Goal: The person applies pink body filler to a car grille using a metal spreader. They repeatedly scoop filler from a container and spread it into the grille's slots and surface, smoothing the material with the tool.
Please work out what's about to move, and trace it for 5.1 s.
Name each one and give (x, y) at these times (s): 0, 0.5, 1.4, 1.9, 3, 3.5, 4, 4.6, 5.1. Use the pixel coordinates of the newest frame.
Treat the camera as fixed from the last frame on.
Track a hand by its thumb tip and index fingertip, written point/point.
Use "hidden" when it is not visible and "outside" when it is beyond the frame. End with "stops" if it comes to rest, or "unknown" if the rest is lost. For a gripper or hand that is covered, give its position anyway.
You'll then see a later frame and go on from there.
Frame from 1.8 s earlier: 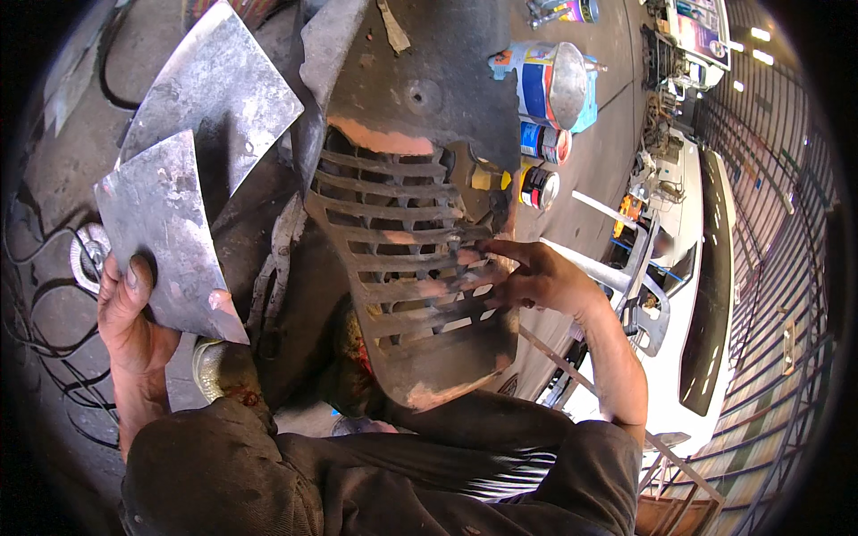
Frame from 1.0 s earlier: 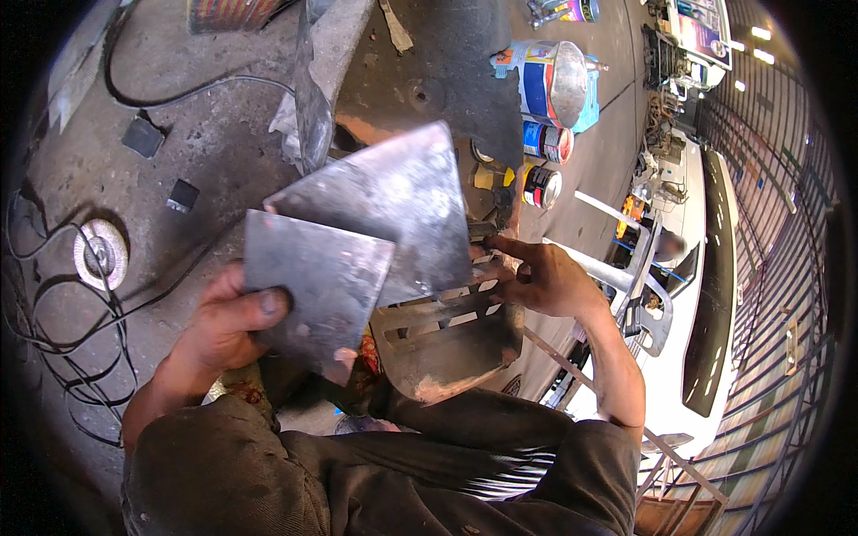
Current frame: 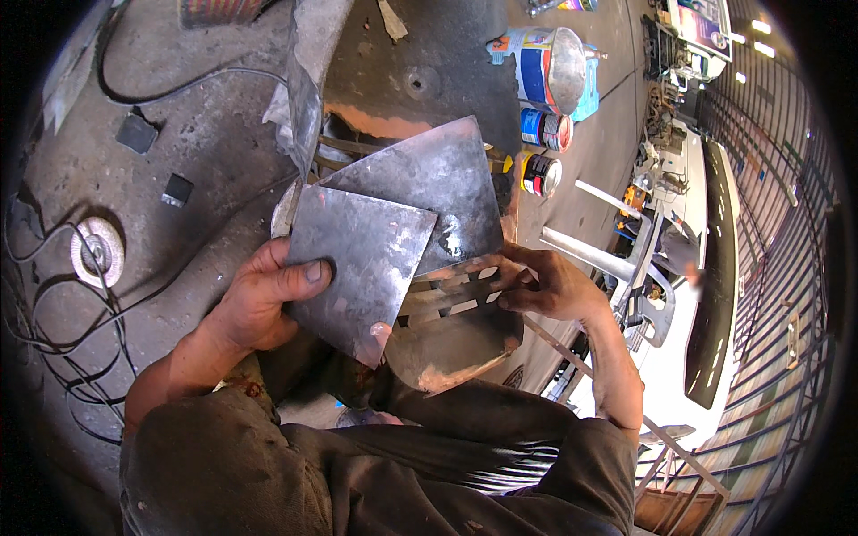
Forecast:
pair of metal filler spreaders: (391, 230) (388, 234) (392, 237) (376, 241) (275, 282) (87, 258) (326, 217) (394, 230) (398, 230)
left hand: (315, 270)/(352, 244) (341, 275)/(372, 249) (352, 228)/(402, 221) (306, 279)/(336, 258) (190, 335)/(211, 265) (74, 329)/(82, 278) (239, 276)/(285, 225) (315, 258)/(349, 236) (321, 261)/(354, 239)
right hand: (505, 301)/(493, 241) (505, 306)/(498, 277) (482, 356)/(463, 331) (494, 292)/(502, 235) (576, 76)/(576, 68) (563, 80)/(572, 77) (576, 279)/(577, 264) (522, 275)/(500, 238) (519, 261)/(492, 231)

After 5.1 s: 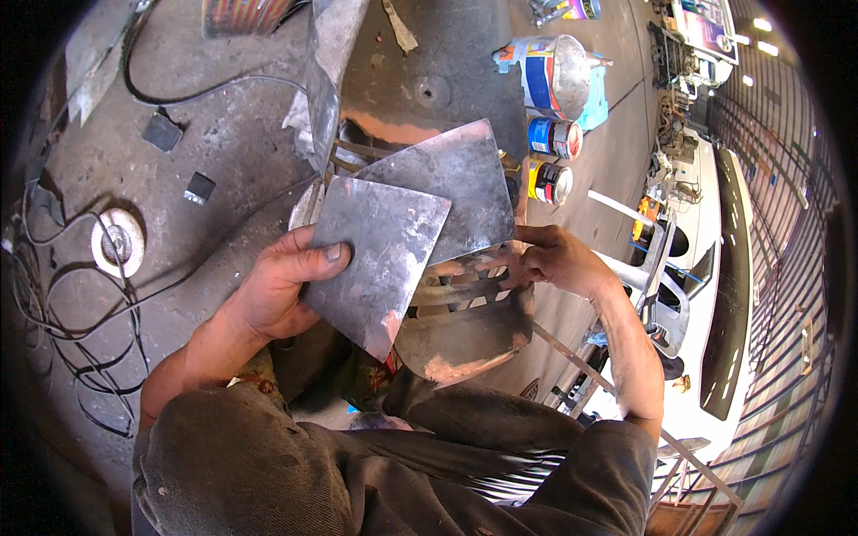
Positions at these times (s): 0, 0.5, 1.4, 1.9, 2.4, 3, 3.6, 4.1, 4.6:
right hand: (529, 262)/(502, 235) (529, 273)/(509, 244) (521, 259)/(504, 232) (515, 262)/(492, 235) (537, 261)/(523, 224) (541, 262)/(519, 233) (541, 249)/(518, 217) (541, 247)/(521, 209) (548, 248)/(526, 208)

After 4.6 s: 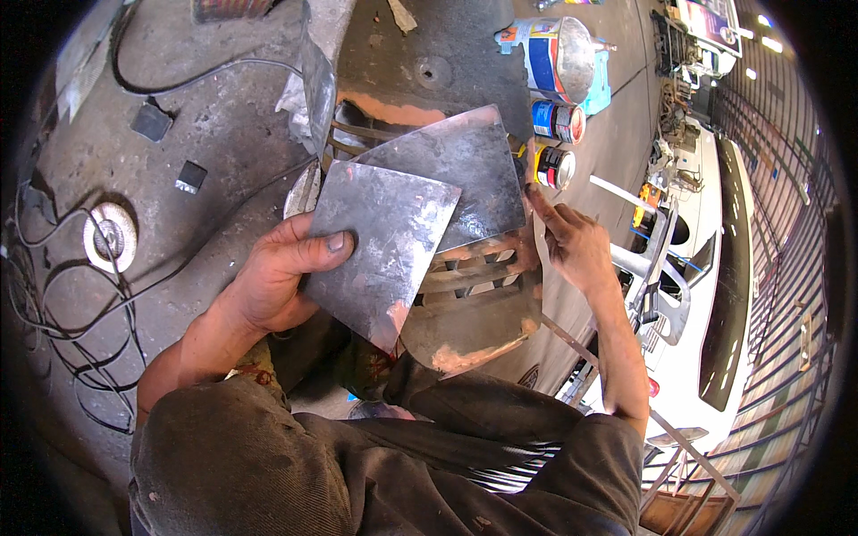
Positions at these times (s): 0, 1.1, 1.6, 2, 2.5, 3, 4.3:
pair of metal filler spreaders: (416, 216) hidden (411, 216) (376, 235) (388, 260) stops
right hand: (552, 234)/(530, 192) (552, 237)/(535, 208) (555, 234)/(543, 194) (565, 248)/(547, 212) (520, 248)/(508, 212) (530, 258)/(517, 213) (539, 261)/(522, 215)

